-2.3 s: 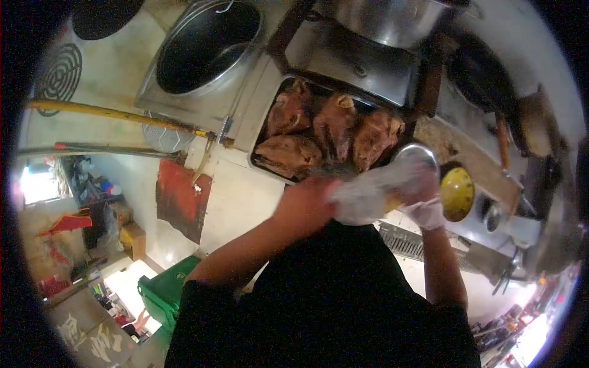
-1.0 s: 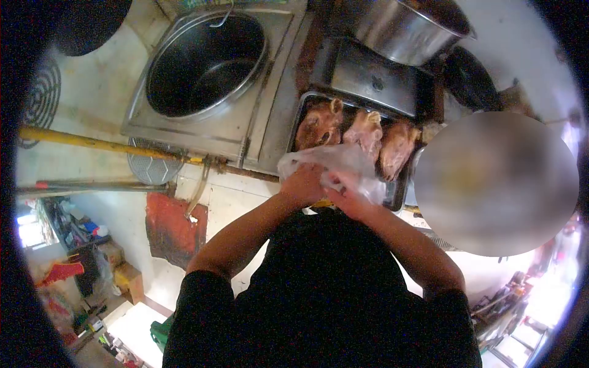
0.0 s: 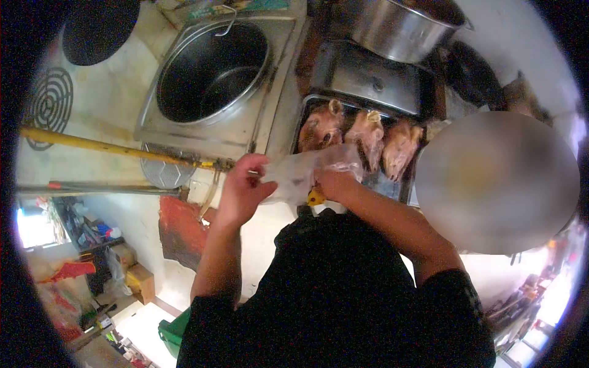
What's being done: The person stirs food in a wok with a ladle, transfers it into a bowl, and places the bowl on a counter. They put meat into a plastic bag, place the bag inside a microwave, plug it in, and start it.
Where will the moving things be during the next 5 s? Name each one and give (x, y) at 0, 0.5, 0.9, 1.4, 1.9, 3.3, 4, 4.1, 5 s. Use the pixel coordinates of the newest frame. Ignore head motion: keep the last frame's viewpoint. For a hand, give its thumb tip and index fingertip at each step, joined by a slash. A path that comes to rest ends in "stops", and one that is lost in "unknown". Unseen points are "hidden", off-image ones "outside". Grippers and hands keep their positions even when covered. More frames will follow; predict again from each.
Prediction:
clear plastic bag: (311, 173) (308, 164) (333, 169) (351, 182) (334, 173) (322, 179) (319, 178) (312, 176) (230, 231)
cooked piece of meat: (352, 178) (352, 178) (352, 178) (352, 178) (352, 178) (332, 181) (326, 188) (323, 183) (203, 236)
left hand: (279, 182)/(268, 165) (320, 183)/(317, 173) (334, 190)/(334, 178) (358, 188)/(362, 165) (337, 192)/(340, 171) (324, 196)/(323, 179) (297, 185)/(301, 175) (288, 178)/(296, 177) (217, 243)/(228, 227)
right hand: (323, 187)/(320, 175) (325, 186)/(322, 177) (375, 186)/(380, 173) (402, 192)/(406, 178) (357, 172)/(353, 163) (347, 179)/(348, 158) (342, 169)/(341, 165) (337, 159)/(336, 165) (243, 213)/(230, 187)

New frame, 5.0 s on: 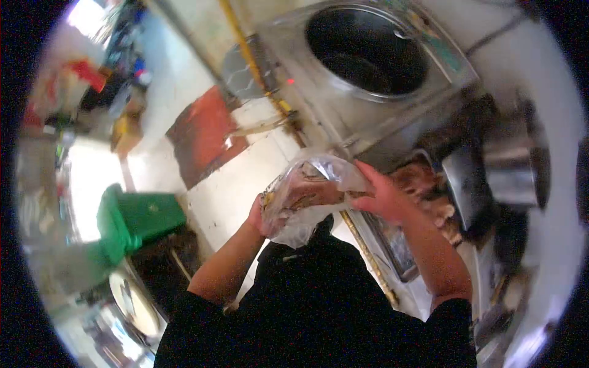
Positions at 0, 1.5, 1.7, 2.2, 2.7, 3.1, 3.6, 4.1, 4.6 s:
clear plastic bag: (308, 195) (99, 86) (100, 65) (112, 28) (126, 4) outside outside outside outside
cooked piece of meat: (310, 189) (68, 67) (73, 49) (91, 20) outside outside outside outside outside
left hand: (280, 191)/(296, 184) (95, 103)/(102, 105) (94, 85)/(98, 87) (106, 36)/(108, 37) (118, 13)/(121, 13) (126, 4)/(128, 4) outside outside outside
right hand: (353, 200)/(352, 166) (108, 56)/(105, 61) (108, 39)/(106, 43) (121, 12)/(122, 13) outside outside outside outside outside

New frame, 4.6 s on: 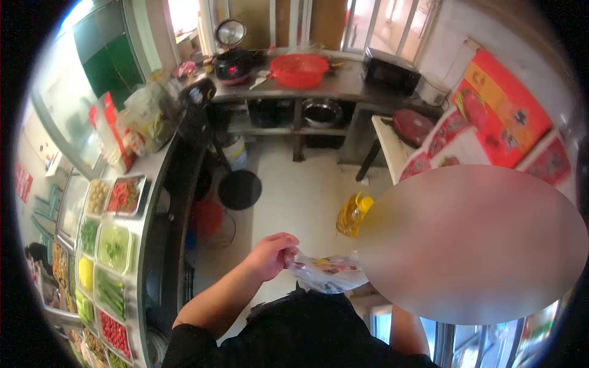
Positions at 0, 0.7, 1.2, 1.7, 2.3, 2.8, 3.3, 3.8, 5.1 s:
clear plastic bag: (329, 273) (341, 78) (351, 60) (348, 58) (343, 68) (345, 70) (344, 70) (340, 70) (347, 75)
cooked piece of meat: (333, 274) (341, 78) (351, 62) (348, 59) (343, 69) (345, 73) (344, 74) (341, 71) hidden
left hand: (293, 243)/(295, 244) (333, 60)/(333, 59) (353, 57)/(349, 53) (350, 52)/(347, 52) (350, 54)/(352, 52) (343, 68)/(340, 71) (344, 68)/(340, 70) (341, 66)/(340, 69) (351, 72)/(352, 73)
right hand: (400, 249)/(394, 256) (370, 82)/(368, 83) (357, 60)/(353, 59) (352, 60)/(352, 57) (344, 70)/(341, 71) (345, 63)/(341, 63) (346, 61)/(342, 65) (345, 64)/(343, 64) (355, 69)/(355, 69)

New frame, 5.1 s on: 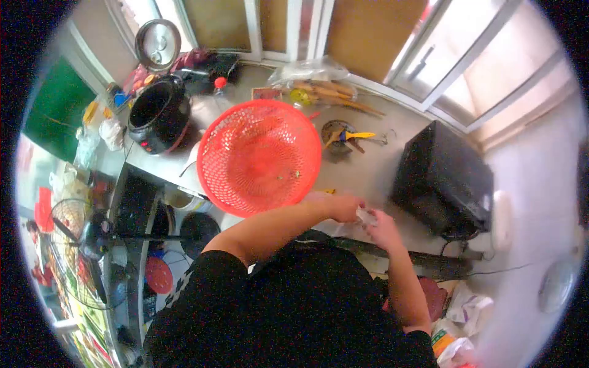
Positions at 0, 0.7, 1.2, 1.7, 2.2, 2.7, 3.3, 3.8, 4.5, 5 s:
clear plastic bag: (345, 221) (342, 220) (338, 213) (333, 216) (335, 215) (347, 215) (445, 293) (461, 292) (436, 208) (431, 229)
cooked piece of meat: hidden (340, 223) (336, 218) (329, 222) (331, 218) (341, 218) (438, 294) (455, 295) (430, 204) (424, 226)
black microwave door: (425, 208) (425, 208) (425, 208) (425, 208) (425, 208) (425, 208) (423, 200) (392, 227) (385, 225) (386, 219)
left hand: (358, 215)/(362, 209) (373, 196)/(368, 201) (340, 184)/(341, 181) (349, 203)/(355, 194) (346, 202)/(348, 203) (356, 197)/(352, 192) (458, 231)/(475, 220) (437, 259)/(447, 260) (423, 262)/(434, 263) (423, 263)/(433, 264)
right hand: (368, 216)/(372, 206) (353, 204)/(355, 195) (357, 196)/(355, 200) (357, 202)/(358, 196) (351, 211)/(355, 203) (359, 216)/(360, 213) (447, 303)/(443, 303) (468, 295)/(464, 294) (446, 210)/(443, 204) (437, 232)/(435, 224)

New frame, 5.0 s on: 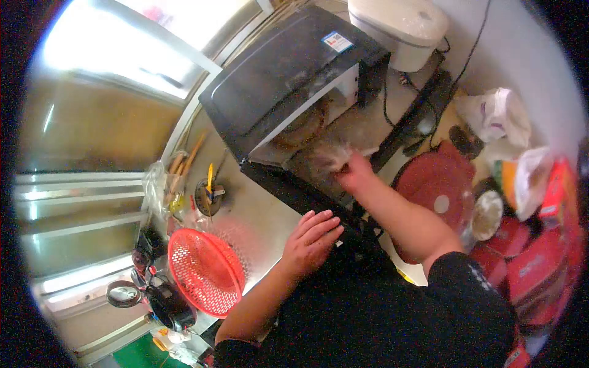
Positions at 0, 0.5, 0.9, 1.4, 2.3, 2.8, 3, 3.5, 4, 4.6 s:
clear plastic bag: (329, 158) (336, 160) (336, 167) (336, 167) (336, 167) (336, 167) (336, 167) (328, 166) (329, 169) (329, 172)
black microwave door: (299, 195) (299, 196) (299, 206) (298, 207) (303, 206) stops
right hand: (344, 144)/(332, 142) (346, 147)/(335, 146) (348, 155)/(348, 162) (296, 133)/(297, 123) (298, 129)/(299, 119) (298, 129)/(299, 119) (310, 146)/(307, 135) (338, 168)/(327, 150) (334, 176)/(339, 161) (343, 193)/(341, 167)

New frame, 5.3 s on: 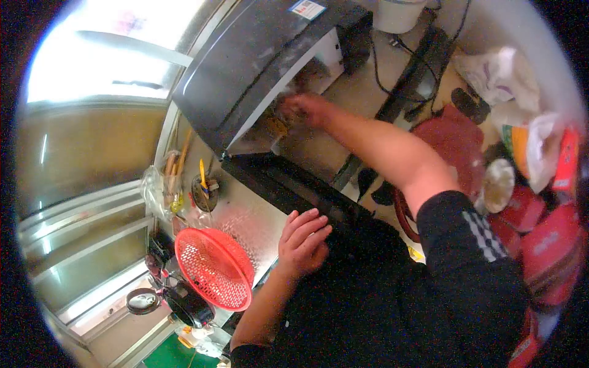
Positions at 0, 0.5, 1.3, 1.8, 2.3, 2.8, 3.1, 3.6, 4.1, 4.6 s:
black microwave door: (294, 190) (293, 189) (291, 103) (293, 109) stops
left hand: (319, 238)/(329, 227) (321, 238)/(331, 225) (321, 103)/(307, 62) (312, 194)/(295, 170) (298, 212)/(276, 193) (300, 207)/(273, 193) (302, 214)/(276, 194) (302, 215)/(276, 193) (301, 217)/(272, 194) (303, 218)/(271, 194)
right hand: (287, 103)/(282, 103) (271, 87)/(278, 75) (420, 114)/(416, 113) (406, 62)/(407, 58) unknown

